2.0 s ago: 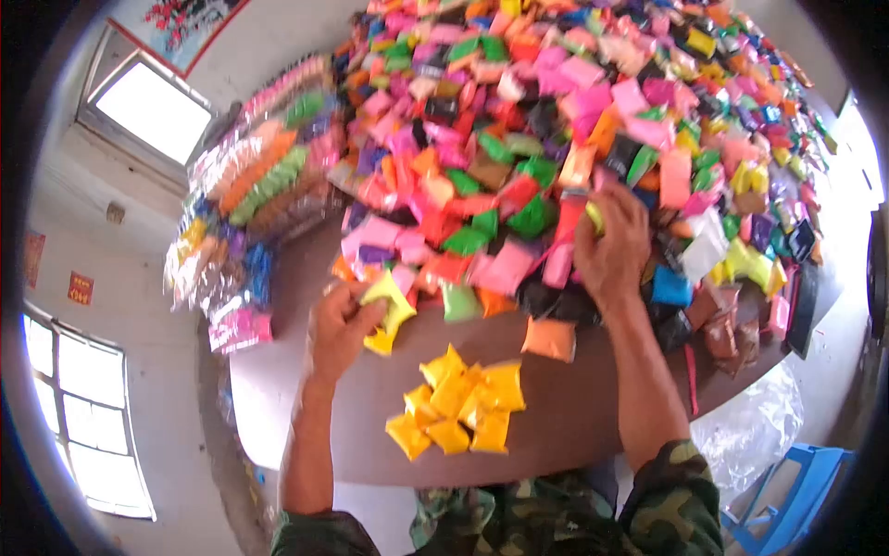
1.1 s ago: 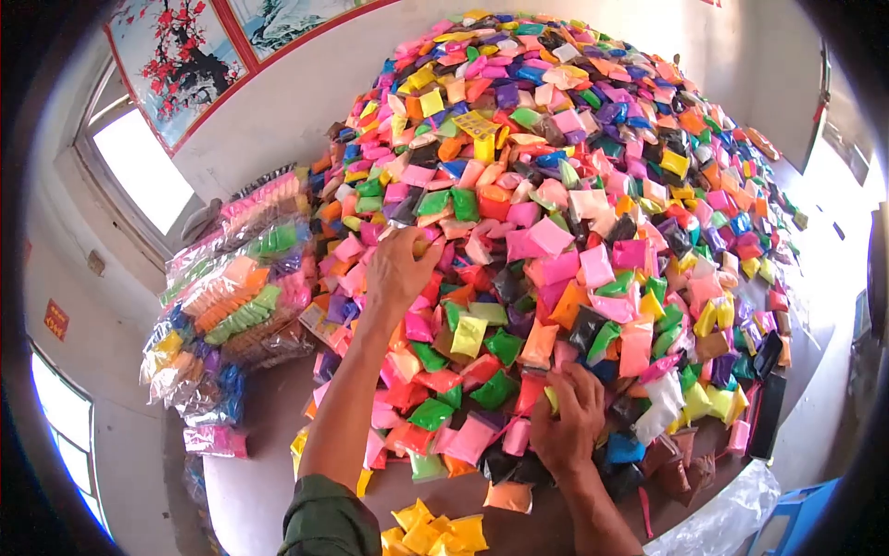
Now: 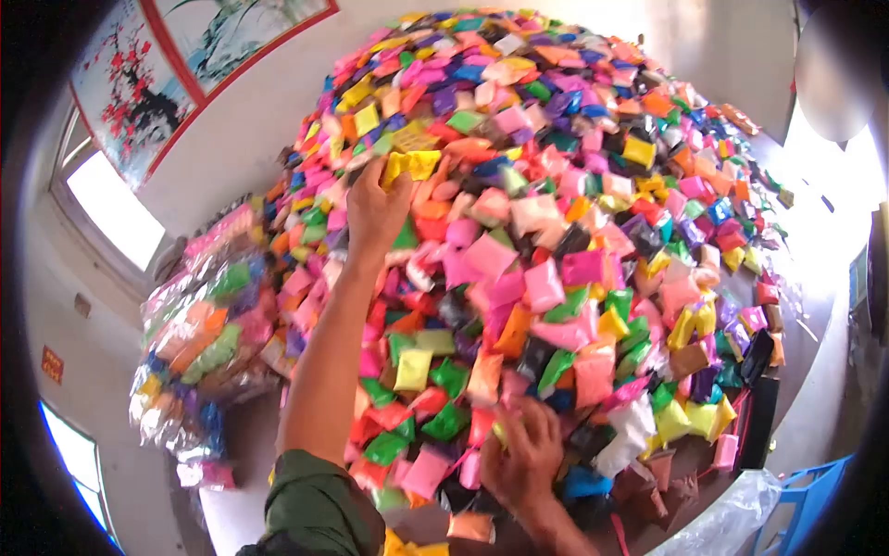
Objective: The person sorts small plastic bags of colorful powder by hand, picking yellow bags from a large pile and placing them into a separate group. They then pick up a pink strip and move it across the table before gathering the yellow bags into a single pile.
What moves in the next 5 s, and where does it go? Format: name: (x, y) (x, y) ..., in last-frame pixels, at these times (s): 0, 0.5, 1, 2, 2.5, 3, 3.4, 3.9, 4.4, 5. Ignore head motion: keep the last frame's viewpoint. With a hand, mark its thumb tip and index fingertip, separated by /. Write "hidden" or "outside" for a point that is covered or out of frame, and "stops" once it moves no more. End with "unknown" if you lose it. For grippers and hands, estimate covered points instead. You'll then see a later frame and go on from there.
pair of yellow bags: (413, 165) (293, 524) (305, 539) (316, 532) (311, 536) (302, 526) (312, 516) (292, 528) stops
left hand: (404, 171)/(395, 164) (285, 527)/(287, 513) (299, 541)/(299, 530) (301, 537)/(289, 517) (312, 554)/(292, 539) (322, 550)/(312, 539) (321, 524)/(307, 510) (292, 359)/(289, 354) (342, 269)/(340, 261) (496, 361)/(479, 306)

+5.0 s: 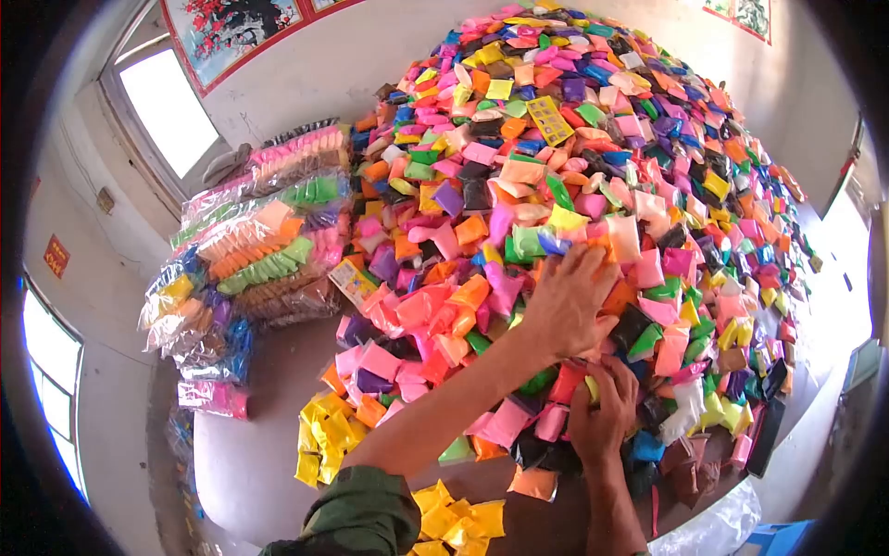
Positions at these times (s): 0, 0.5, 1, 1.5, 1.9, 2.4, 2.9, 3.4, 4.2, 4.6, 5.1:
yellow bag: hidden (491, 265) (491, 265) (491, 265) (489, 263) (468, 286) (424, 418) (403, 501) (348, 483) (340, 479) (340, 479)
left hand: (610, 318)/(613, 266) (558, 376)/(570, 342) (508, 287)/(483, 255) (469, 275)/(464, 253) (487, 277)/(476, 247) (471, 307)/(465, 265) (418, 410)/(427, 403) (414, 512)/(406, 494) (348, 496)/(350, 482) (306, 468)/(300, 452) (300, 421)/(293, 408)

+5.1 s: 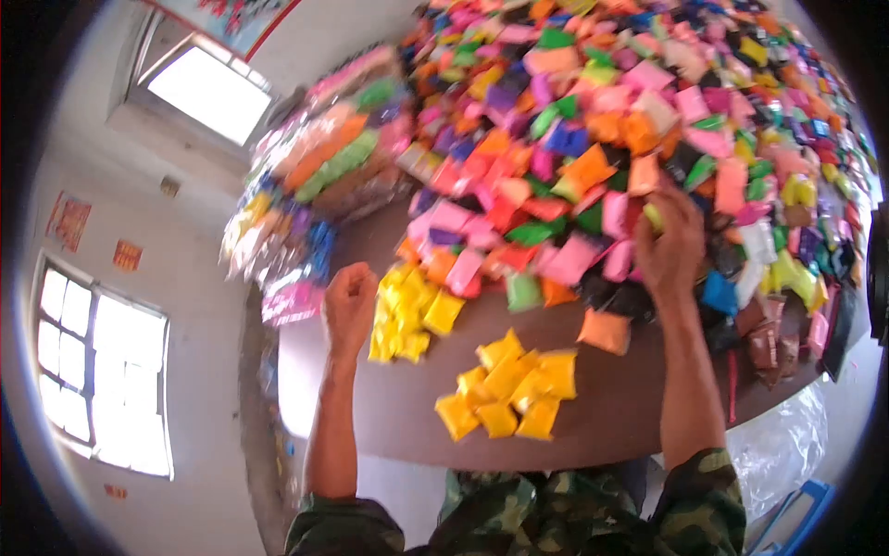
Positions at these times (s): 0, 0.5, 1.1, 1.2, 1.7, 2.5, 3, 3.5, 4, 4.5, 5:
pale yellow bag: (600, 74) (603, 76) (559, 119) (543, 182) (465, 372) (470, 362) (506, 280) (517, 227) stops
left hand: (371, 278)/(365, 270) (612, 87)/(596, 69) (553, 98)/(552, 94) (533, 167)/(533, 156) (448, 363)/(450, 353) (456, 352)/(456, 343) (490, 265)/(489, 259) (507, 202)/(500, 188) (442, 120)/(427, 122) (499, 81)/(485, 81) (470, 94)/(466, 97)

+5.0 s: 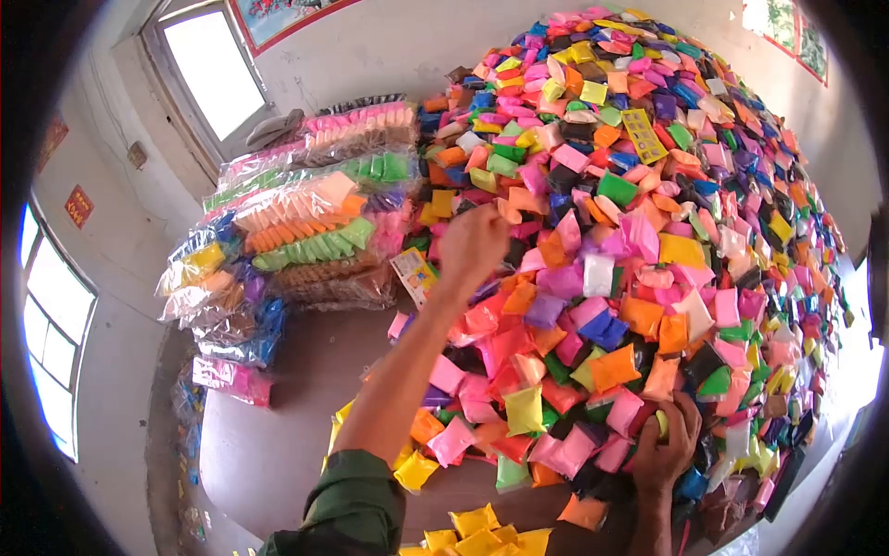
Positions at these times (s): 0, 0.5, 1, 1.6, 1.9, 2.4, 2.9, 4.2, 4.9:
yellow bag: (443, 203) (443, 203) (462, 205) (473, 195) (483, 200) (599, 254) (556, 247) (562, 336) (528, 358)
yellow bag: hidden hidden hidden (493, 226) (496, 236) (584, 293) (587, 374) stops
yellow bag: hidden hidden hidden hidden hidden hidden (565, 288) (565, 288) (529, 343)
left hand: (505, 223)/(496, 222) (481, 229)/(472, 221) (447, 193)/(427, 201) (500, 208)/(474, 193) (515, 215)/(496, 194) (602, 273)/(601, 225) (576, 253)/(552, 240) (566, 349)/(561, 304) (551, 368)/(529, 361)

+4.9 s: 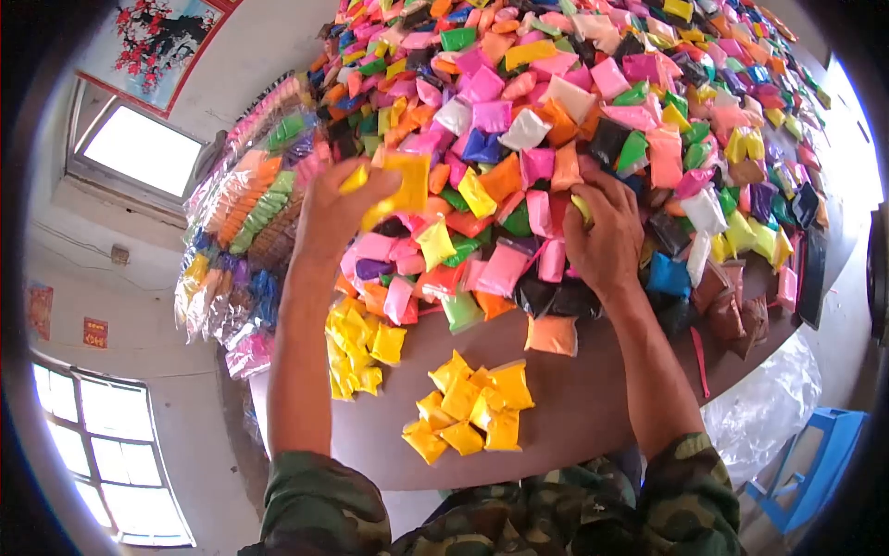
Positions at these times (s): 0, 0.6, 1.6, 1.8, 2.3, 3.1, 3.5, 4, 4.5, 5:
pale yellow bag: (581, 208) (582, 209) (582, 208) (584, 208) (581, 209) (582, 209) (582, 210) (586, 209) (575, 213) (569, 225)
pale yellow bag: (435, 245) (435, 245) (435, 245) (435, 245) (435, 245) (420, 216) (458, 215) (485, 202) (478, 231) (555, 272)
yellow bag: (356, 179) (371, 296) (322, 320) (327, 343) (327, 343) hidden hidden hidden hidden hidden
yellow bag: (404, 183) hidden (352, 324) (352, 324) (352, 324) hidden hidden hidden hidden hidden
yellow printed card: hidden hidden hidden hidden hidden hidden hidden hidden (576, 270) (609, 324)
left hand: (398, 184)/(389, 190) (405, 300)/(395, 286) (339, 316)/(334, 320) (321, 329)/(319, 335) (322, 348)/(310, 341) (414, 233)/(405, 223) (459, 216)/(451, 207) (491, 198)/(473, 163) (466, 264)/(463, 228) (553, 305)/(544, 271)
right hand: (580, 212)/(580, 188) (578, 212)/(578, 187) (577, 209)/(579, 185) (576, 210)/(578, 186) (575, 211)/(577, 189) (576, 210)/(577, 189) (577, 211)/(577, 186) (575, 210)/(592, 165) (581, 202)/(569, 184) (596, 214)/(572, 193)

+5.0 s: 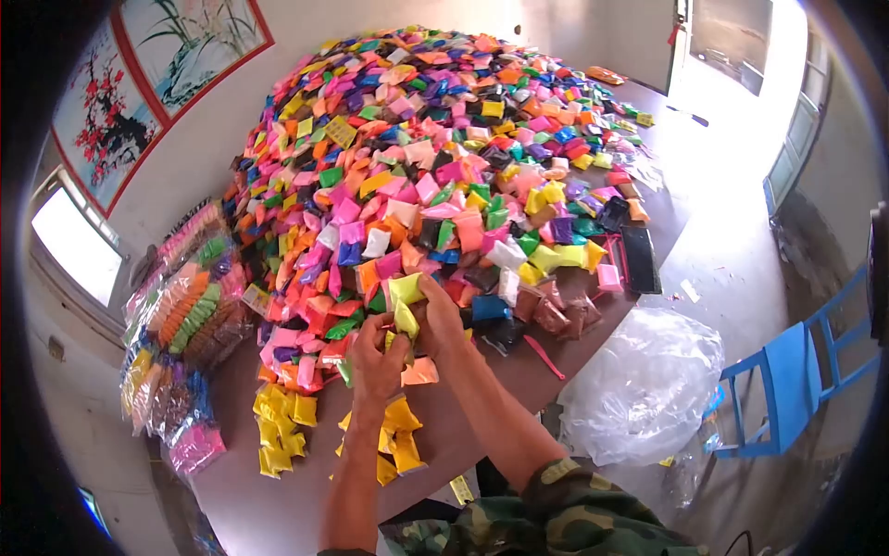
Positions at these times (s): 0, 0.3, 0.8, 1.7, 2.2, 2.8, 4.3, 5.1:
pale yellow bag: (406, 289) (424, 313) (454, 337) (582, 314) (610, 311) hidden hidden hidden
pale yellow bag: (403, 321) (411, 338) (445, 356) (580, 344) (609, 339) hidden hidden hidden
yellow printed card: (461, 355) (484, 373) stops
golden yellow bag: (594, 254) (594, 254) (594, 254) (594, 254) (594, 254) (594, 254) (398, 422) (424, 430)
left hand: (402, 338)/(393, 320) (422, 333)/(410, 310) (474, 357)/(444, 313) (488, 468)/(479, 449) (486, 467)/(479, 453) (490, 469)/(482, 454) (490, 478)/(483, 456) (446, 489)/(438, 480)
right hand: (420, 278)/(404, 269) (420, 305)/(412, 297) (459, 326)/(437, 326) (597, 325)/(584, 308) (612, 323)/(611, 310) (606, 249)/(610, 243) (396, 434)/(401, 412) (448, 430)/(444, 418)

